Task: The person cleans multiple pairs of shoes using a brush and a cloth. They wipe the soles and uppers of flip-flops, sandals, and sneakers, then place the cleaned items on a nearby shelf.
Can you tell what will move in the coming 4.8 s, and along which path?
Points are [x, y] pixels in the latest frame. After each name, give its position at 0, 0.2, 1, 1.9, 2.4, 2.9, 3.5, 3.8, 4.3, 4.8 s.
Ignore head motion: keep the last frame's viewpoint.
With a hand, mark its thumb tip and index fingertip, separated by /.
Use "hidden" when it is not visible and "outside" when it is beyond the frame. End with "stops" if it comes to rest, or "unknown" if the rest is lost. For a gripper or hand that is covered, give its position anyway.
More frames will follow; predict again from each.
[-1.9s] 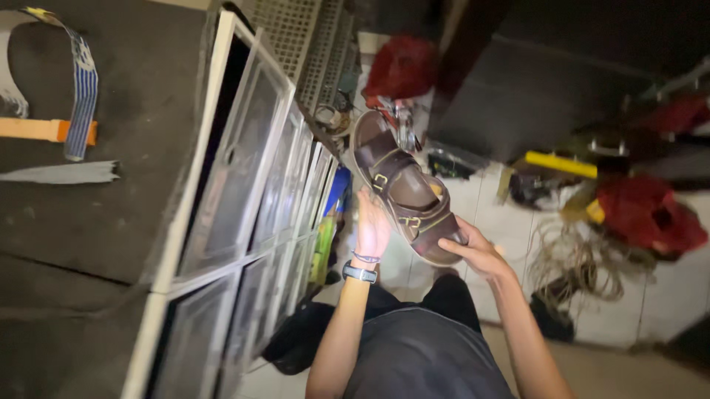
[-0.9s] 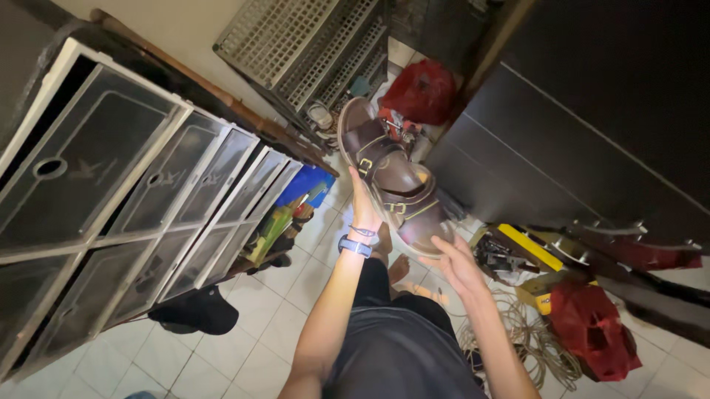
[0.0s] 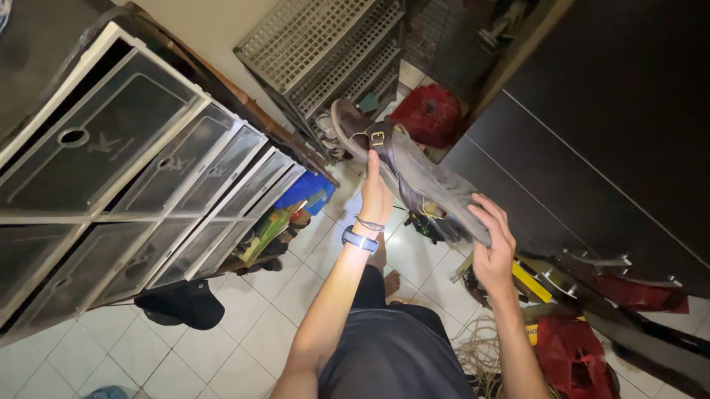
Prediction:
brown buckled sandal: [368, 139] [363, 140] [339, 130] [356, 127] [333, 119] [344, 121] hidden hidden hidden hidden
brown buckled sandal: [442, 188] [433, 186] [409, 156] [398, 92] [358, 118] [386, 141] [346, 121] [331, 115] [317, 111] [319, 109]
left hand: [370, 156]/[386, 146] [366, 155]/[384, 149] [329, 132]/[343, 130] [346, 134]/[363, 133] [337, 137]/[354, 139] [331, 131]/[338, 131] [313, 124]/[323, 121] [311, 127]/[316, 122] [321, 128]/[311, 125] [328, 136]/[324, 135]
right hand: [479, 234]/[471, 207] [472, 228]/[464, 206] [445, 187]/[439, 161] [427, 114]/[428, 111] [375, 142]/[380, 136] [410, 150]/[412, 137] [370, 118]/[369, 113] [349, 114]/[349, 111] [329, 106]/[330, 101] [352, 118]/[354, 113]

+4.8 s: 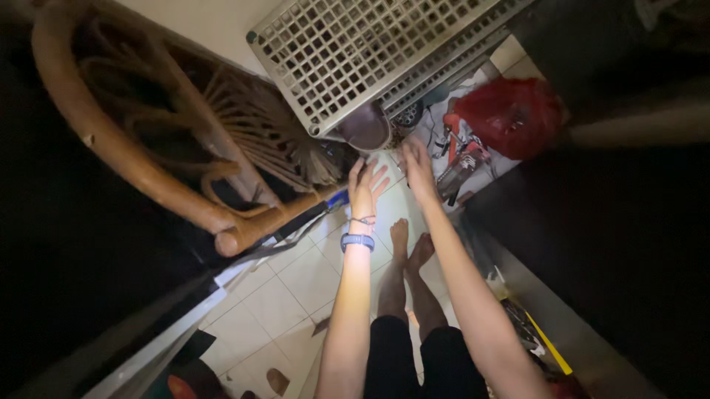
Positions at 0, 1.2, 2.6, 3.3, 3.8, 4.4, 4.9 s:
left hand: [368, 169]/[363, 158] outside outside outside outside outside outside
right hand: [407, 147]/[412, 135] outside outside outside outside outside outside

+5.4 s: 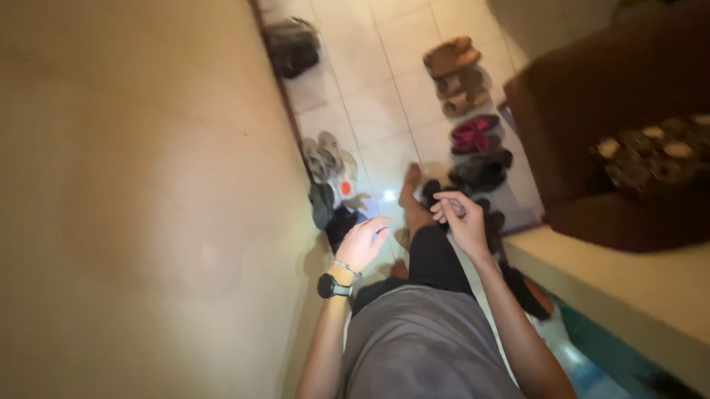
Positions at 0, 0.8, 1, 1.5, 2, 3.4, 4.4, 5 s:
black flip-flop with red strap: hidden hidden hidden hidden hidden [259, 8] [451, 313] outside
black flip-flop with red strap: hidden hidden hidden hidden [298, 59] outside [361, 302] outside
left hand: [386, 231]/[388, 222] [342, 73]/[342, 69] [313, 53]/[313, 54] [305, 43]/[306, 43] [323, 85]/[318, 85] [288, 4]/[275, 13] [442, 280]/[455, 292] [564, 393]/[562, 391]
right hand: [444, 202]/[436, 197] [395, 3]/[388, 5] [349, 4]/[345, 8] [322, 23]/[320, 21] [320, 68]/[312, 48] [303, 10]/[292, 8] [363, 255]/[378, 261] [470, 391]/[468, 384]

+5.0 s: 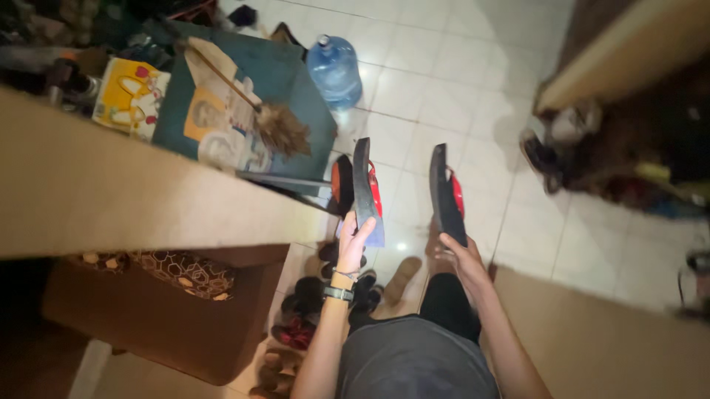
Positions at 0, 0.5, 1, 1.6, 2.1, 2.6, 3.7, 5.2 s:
black flip-flop with red strap: [367, 192] [334, 109] [309, 72] [313, 74] [345, 134] [392, 182] [385, 184] [335, 71]
black flip-flop with red strap: [448, 196] [400, 73] [322, 52] [269, 49] [280, 40] [298, 25] [298, 25] hidden
brown feather duster: [277, 125] [277, 125] [277, 125] [277, 125] [278, 122] [325, 186] [315, 188] [276, 32]
left hand: [371, 220]/[371, 214] [335, 130]/[337, 125] [320, 85]/[329, 87] [337, 76]/[346, 75] [368, 111]/[366, 120] [410, 151]/[404, 170] [419, 176]/[398, 169] [359, 78]/[356, 71]
right hand: [445, 236]/[442, 231] [417, 103]/[424, 98] [353, 67]/[359, 61] [296, 54]/[283, 47] [257, 105]/[243, 112] [328, 84]/[325, 90] [366, 112]/[372, 113] [337, 12]/[350, 18]

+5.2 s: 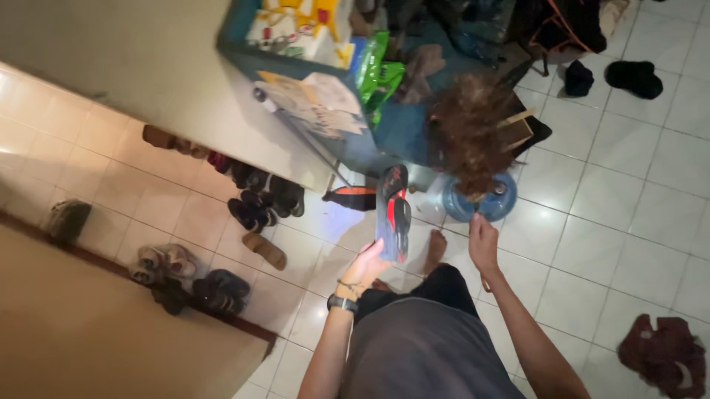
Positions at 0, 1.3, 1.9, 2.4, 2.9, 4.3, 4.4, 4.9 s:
black flip-flop with red strap: [394, 213] [401, 140] stops
black flip-flop with red strap: hidden [463, 109] [479, 211] [470, 383] outside outside [463, 396] [455, 382]
brown feather duster: [475, 139] [495, 125] [423, 227] [422, 237] [392, 253] [382, 267] [402, 198] [403, 215]
left hand: [379, 240]/[394, 236] [450, 162]/[424, 156] [449, 247]/[445, 243] [450, 331]/[418, 331] [446, 350]/[418, 351] [432, 345]/[400, 347] [435, 345]/[403, 345] [434, 342]/[400, 340]
right hand: [476, 216]/[473, 229] [527, 182]/[526, 201] [500, 230]/[501, 225] [503, 269]/[501, 268] [474, 281]/[477, 279] [458, 268]/[464, 263] [464, 244]/[468, 247] [470, 258]/[476, 260]

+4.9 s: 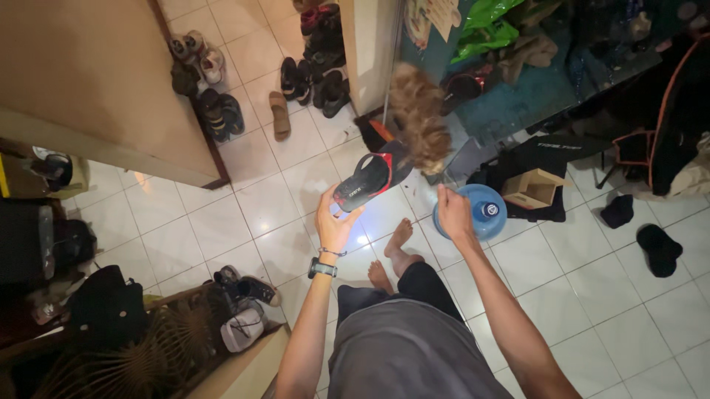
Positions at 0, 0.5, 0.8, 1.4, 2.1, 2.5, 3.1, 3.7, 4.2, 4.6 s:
black flip-flop with red strap: [374, 176] [388, 169] [399, 171] [417, 179] [401, 184] [407, 186] [472, 140] [472, 124] [521, 76] hidden
brown feather duster: [422, 122] [360, 176] [360, 169] [509, 110] [458, 99] [455, 125] [573, 109] [583, 95] [588, 39] [532, 63]
left hand: [363, 208]/[341, 186] [364, 199]/[361, 191] [369, 197]/[368, 199] [373, 197]/[397, 204] [387, 205]/[378, 207] [390, 198]/[379, 209] [438, 142]/[439, 161] [438, 126]/[444, 155] [533, 115]/[540, 106] [545, 13]/outside
right hand: [441, 188]/[441, 200] [423, 213]/[424, 213] [428, 210]/[431, 212] [451, 177]/[456, 172] [454, 187]/[443, 190] [468, 191]/[467, 199] [536, 173]/[521, 179] [553, 156]/[547, 153] [590, 92]/[572, 91] [523, 39]/[521, 46]

